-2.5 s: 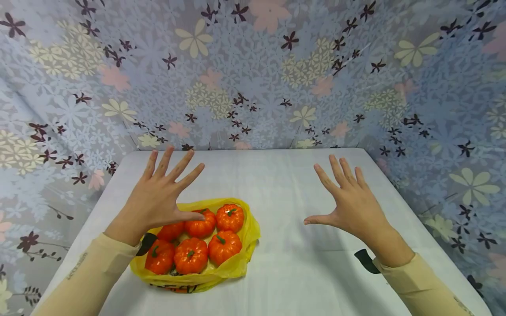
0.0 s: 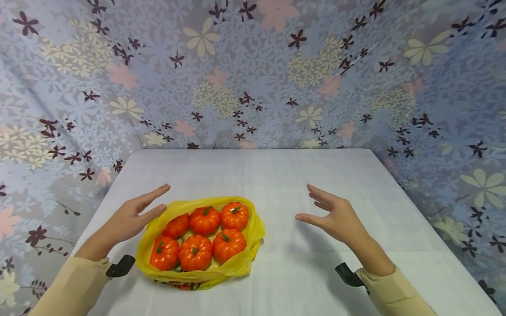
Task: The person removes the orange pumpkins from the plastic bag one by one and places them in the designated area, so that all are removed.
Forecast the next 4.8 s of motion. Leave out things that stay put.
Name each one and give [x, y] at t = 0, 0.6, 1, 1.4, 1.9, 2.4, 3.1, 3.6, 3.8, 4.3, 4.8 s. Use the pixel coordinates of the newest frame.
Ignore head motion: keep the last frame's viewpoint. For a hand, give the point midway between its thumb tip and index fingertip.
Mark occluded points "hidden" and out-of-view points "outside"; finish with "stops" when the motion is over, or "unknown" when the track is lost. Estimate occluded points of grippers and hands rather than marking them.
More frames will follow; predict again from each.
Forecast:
left hand: [176, 197] [171, 206] [172, 211] [172, 215] unknown
right hand: [307, 201] [293, 208] [279, 212] [263, 221] [249, 228] [240, 238] [237, 243] [236, 244] [235, 244] [234, 242] [234, 236]

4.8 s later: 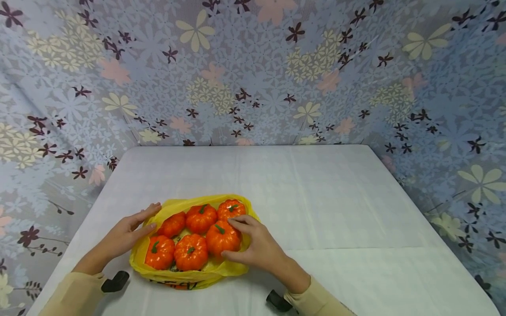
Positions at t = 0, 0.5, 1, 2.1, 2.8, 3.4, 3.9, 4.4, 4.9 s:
small orange pumpkin: [223, 239] [227, 225] [236, 216] [278, 198] [304, 195] [323, 195] [337, 199] [350, 198] [354, 202]
right hand: [231, 235] [235, 224] [246, 215] [286, 198] [312, 194] [332, 193] [346, 196] [360, 195] [364, 199]

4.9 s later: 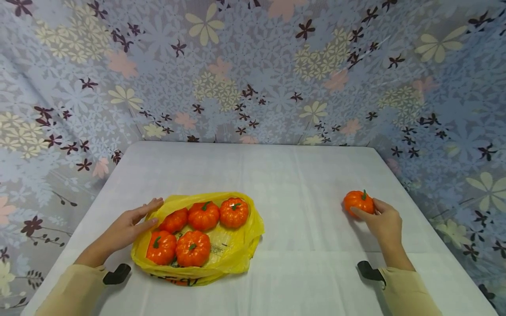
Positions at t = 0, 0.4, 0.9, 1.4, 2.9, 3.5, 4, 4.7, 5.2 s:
right hand: [369, 202] [371, 200] [372, 186] [365, 181] [299, 191] [280, 198] [268, 203] [248, 211] [242, 211]

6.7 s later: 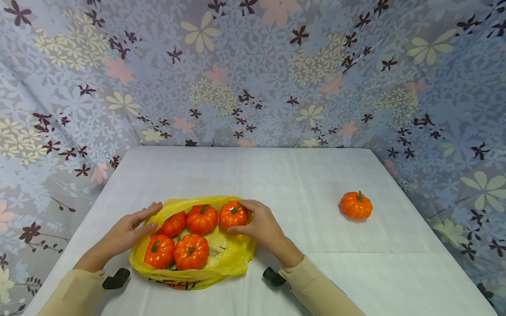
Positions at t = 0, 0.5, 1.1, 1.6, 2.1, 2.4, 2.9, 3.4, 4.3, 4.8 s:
small orange pumpkin: [233, 216] [235, 213] [240, 204] [253, 197] [266, 196] [275, 195] [293, 195] [311, 197] [325, 201] [323, 202]
right hand: [239, 214] [240, 213] [247, 204] [260, 197] [273, 194] [282, 195] [300, 194] [318, 196] [332, 200] [330, 201]

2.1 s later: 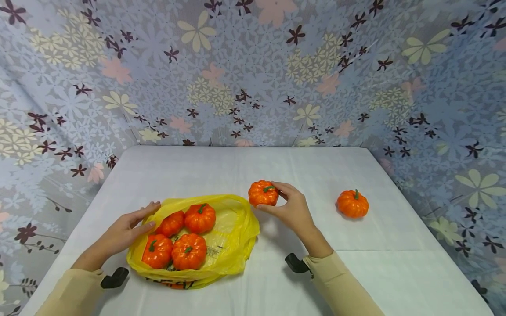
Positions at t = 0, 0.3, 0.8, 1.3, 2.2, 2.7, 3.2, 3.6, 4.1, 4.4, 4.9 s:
small orange pumpkin: [263, 195] [272, 194] [290, 194] [308, 196] [322, 199] stops
right hand: [270, 194] [279, 194] [297, 193] [315, 195] [329, 198] [327, 199] [328, 196] [325, 187] [316, 185] [309, 186] [294, 188]

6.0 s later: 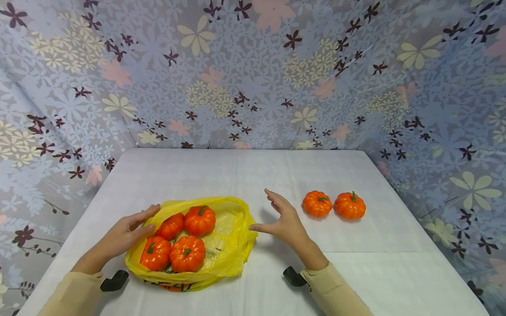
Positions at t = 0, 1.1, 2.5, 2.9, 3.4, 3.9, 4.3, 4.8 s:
right hand: [264, 208] [244, 217] [213, 234] [205, 240] [196, 249] [196, 251] [195, 251] [195, 247]

